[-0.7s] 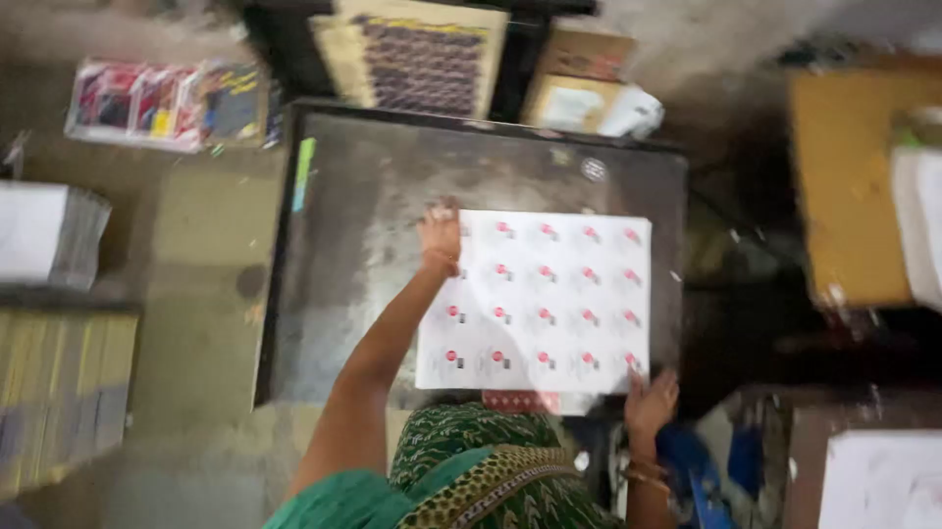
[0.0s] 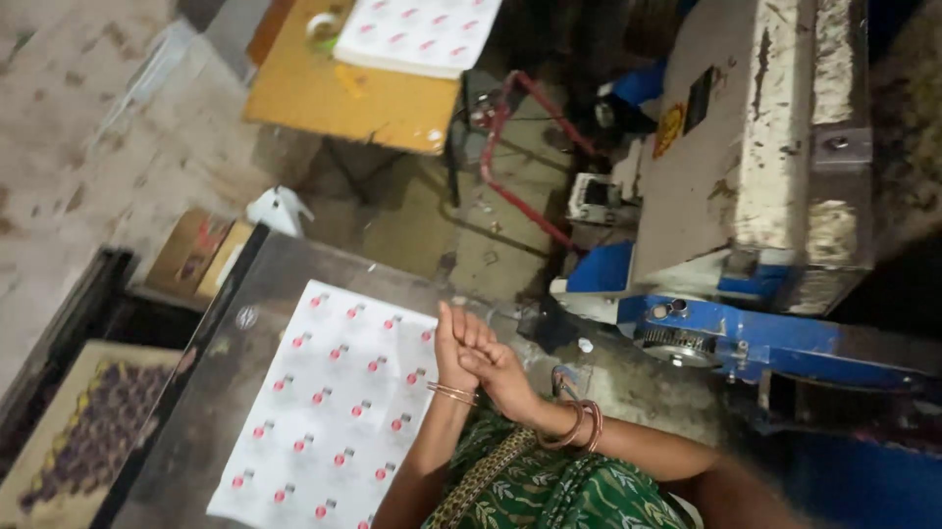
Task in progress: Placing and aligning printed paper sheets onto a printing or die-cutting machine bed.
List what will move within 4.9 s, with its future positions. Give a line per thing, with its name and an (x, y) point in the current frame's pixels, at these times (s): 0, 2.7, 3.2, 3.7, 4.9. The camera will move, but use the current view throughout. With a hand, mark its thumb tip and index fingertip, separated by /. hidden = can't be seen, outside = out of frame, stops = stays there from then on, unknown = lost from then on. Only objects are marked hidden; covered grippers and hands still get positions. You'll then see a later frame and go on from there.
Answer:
white sheet with red printed labels: hidden hidden hidden outside (328, 438)
right hand: (467, 360)/(460, 357) (370, 337)/(366, 319) (405, 313)/(393, 309) (849, 224)/(885, 194) (489, 401)/(457, 375)

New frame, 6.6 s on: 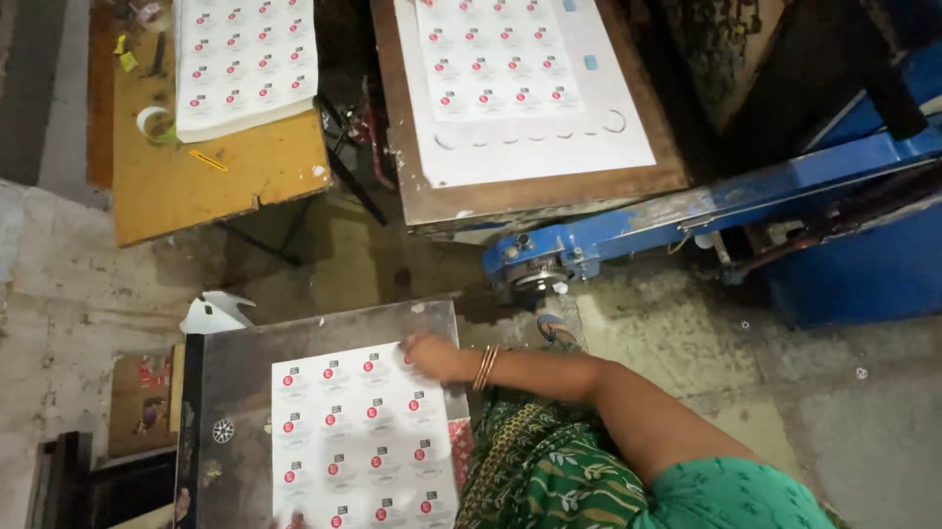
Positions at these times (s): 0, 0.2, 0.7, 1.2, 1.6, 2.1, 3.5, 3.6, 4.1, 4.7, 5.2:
white sheet with red printed labels: (497, 51) (497, 51) (497, 51) (571, 11) outside outside (393, 416) (391, 427) (317, 475) stops
white sheet with red printed labels: (246, 56) (246, 56) (246, 56) (246, 56) (246, 56) hidden hidden hidden hidden outside (329, 303)
left hand: (345, 493)/(346, 475) (356, 398)/(357, 379) (297, 383)/(328, 395) (413, 369)/(413, 354) (399, 316)/(407, 314) (419, 357)/(421, 360) (339, 526)/(323, 528) (337, 525)/(324, 526) (372, 388)/(354, 383) (396, 341)/(382, 334) (386, 374)/(394, 386)
right hand: (417, 365)/(404, 352) (365, 406)/(356, 409) (363, 426)/(352, 410) (396, 387)/(388, 381) (654, 351)/(633, 375) (643, 62)/(694, 52) unknown

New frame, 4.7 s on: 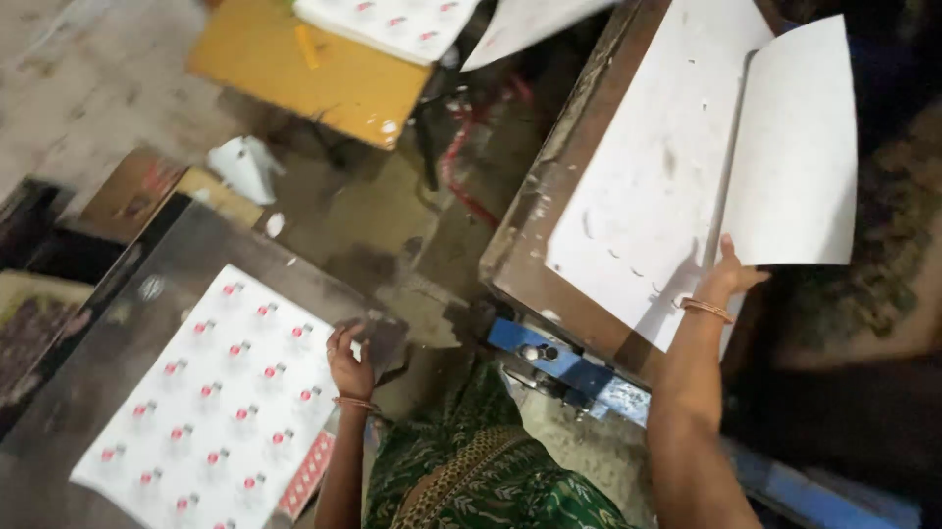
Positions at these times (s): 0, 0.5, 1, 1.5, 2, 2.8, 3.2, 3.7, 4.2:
white sheet with red printed labels: (792, 147) (307, 335) outside outside (136, 475) (136, 475) (136, 475) hidden hidden
white sheet with red printed labels: (530, 22) (530, 22) hidden hidden hidden (491, 288) outside outside outside
left hand: (365, 343)/(356, 329) (337, 359)/(337, 373) (163, 501)/(146, 512) (151, 484)/(124, 478) (325, 391)/(315, 377) (387, 368)/(356, 347) (163, 497)/(169, 497) (100, 526)/(63, 520) (153, 467)/(126, 462)
right hand: (722, 233)/(770, 248) (356, 408)/(333, 381) (345, 444)/(323, 399) (379, 398)/(366, 365) (471, 358)/(472, 359) (463, 311)/(460, 302) (308, 453)/(288, 434) (367, 413)/(347, 370) (374, 414)/(371, 382)

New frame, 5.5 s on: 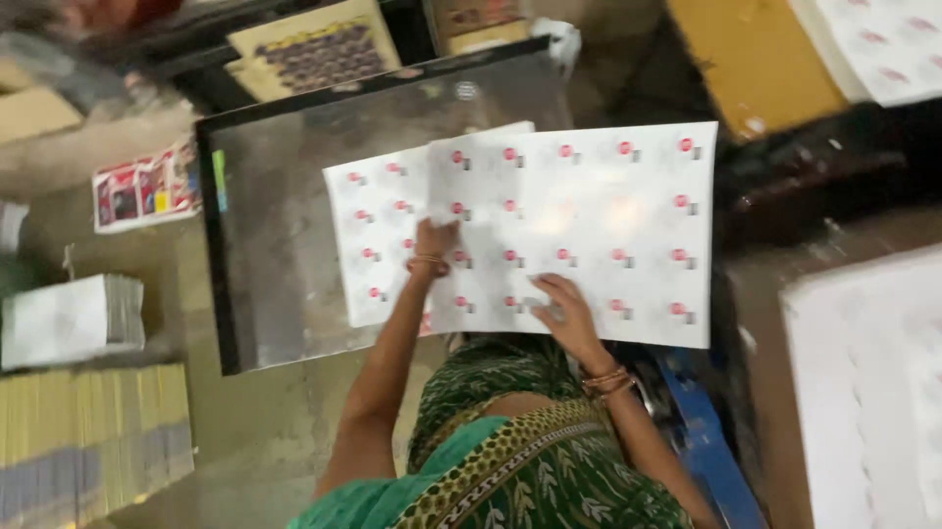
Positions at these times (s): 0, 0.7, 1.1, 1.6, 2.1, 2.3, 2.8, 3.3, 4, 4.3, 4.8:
white sheet with red printed labels: (574, 235) (447, 252) (445, 224) (445, 224) (445, 224) (445, 224) hidden hidden hidden hidden hidden
white sheet with red printed labels: hidden hidden hidden outside (907, 402) (662, 263) (441, 246) (448, 253) (424, 209) stops
white sheet with red printed labels: hidden hidden hidden outside outside outside outside outside outside outside (651, 237)
left hand: (455, 224)/(447, 237) (350, 199)/(355, 185) (410, 202)/(404, 183) (575, 276)/(580, 254) (598, 326)/(604, 300) (530, 261)/(521, 268) (330, 222)/(315, 212) (344, 196)/(343, 181) (539, 262)/(542, 242) (558, 278)/(564, 256) (513, 239)/(507, 247)
right hand: (525, 316)/(526, 285) (556, 313)/(568, 279) (563, 325)/(581, 306) outside (751, 355)/(745, 351) (544, 326)/(544, 301) (502, 320)/(515, 280) (536, 316)/(559, 281) outside outside (536, 321)/(539, 292)

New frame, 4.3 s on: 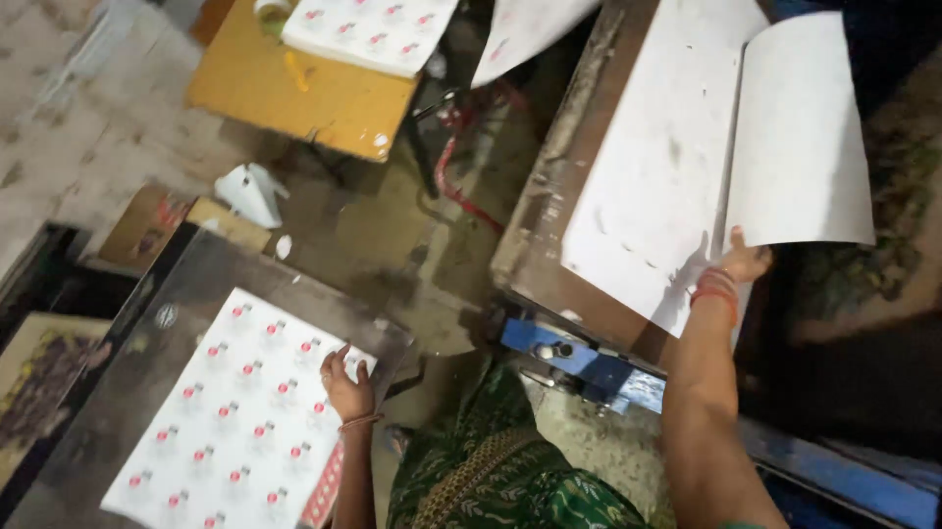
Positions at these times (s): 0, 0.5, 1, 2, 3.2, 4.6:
white sheet with red printed labels: (802, 132) (387, 263) (275, 441) (224, 445) (224, 445) hidden
white sheet with red printed labels: (530, 29) (530, 29) hidden hidden (148, 486) outside
left hand: (361, 361)/(343, 345) (317, 367)/(320, 376) (165, 518)/(151, 527) (361, 378)/(347, 362) (191, 496)/(190, 499) (348, 375)/(338, 356)
right hand: (745, 226)/(777, 228) (361, 418)/(338, 400) (362, 434)/(337, 399) (549, 325)/(548, 328) (345, 428)/(324, 406) (696, 328)/(683, 339)

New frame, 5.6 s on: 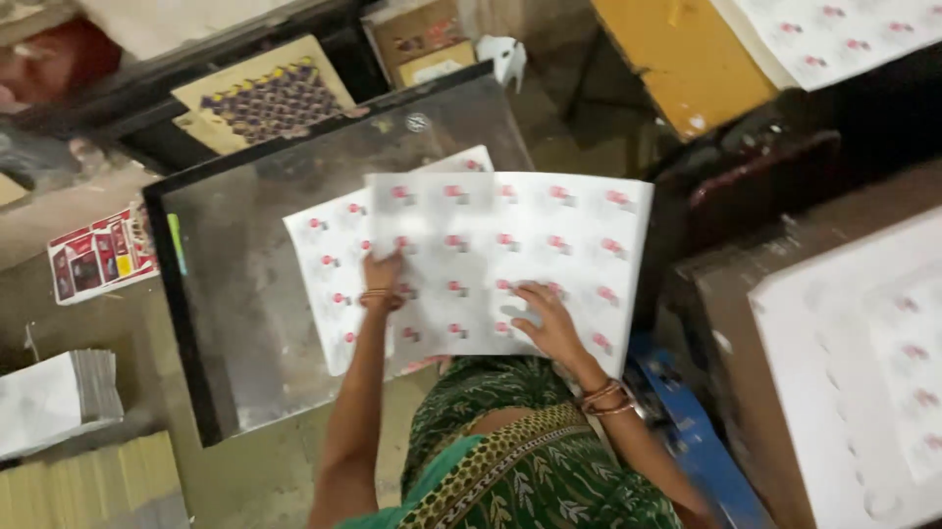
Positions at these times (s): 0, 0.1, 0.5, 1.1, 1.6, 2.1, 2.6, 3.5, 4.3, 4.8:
white sheet with red printed labels: (503, 264) (434, 259) (422, 274) (416, 250) (416, 250) (416, 250) hidden hidden hidden hidden
white sheet with red printed labels: (910, 367) (910, 367) (910, 367) (910, 367) (910, 367) (860, 384) (406, 280) (393, 252) stops
white sheet with red printed labels: (839, 32) (839, 32) (839, 32) (839, 32) (839, 32) (839, 32) hidden hidden outside (567, 245)
left hand: (401, 260)/(399, 249) (347, 254)/(345, 256) (306, 241)/(301, 227) (390, 247)/(382, 227) (536, 278)/(540, 259) (589, 326)/(585, 301) (334, 268)/(327, 264) (365, 239)/(356, 221) (550, 291)/(554, 272) (448, 260)/(441, 258)
right hand: (511, 323)/(513, 291) (500, 320)/(502, 291) (527, 332)/(542, 287) (556, 338)/(559, 335) outside (685, 331)/(686, 332) (490, 346)/(488, 313) (541, 339)/(549, 327) outside (507, 330)/(512, 295)

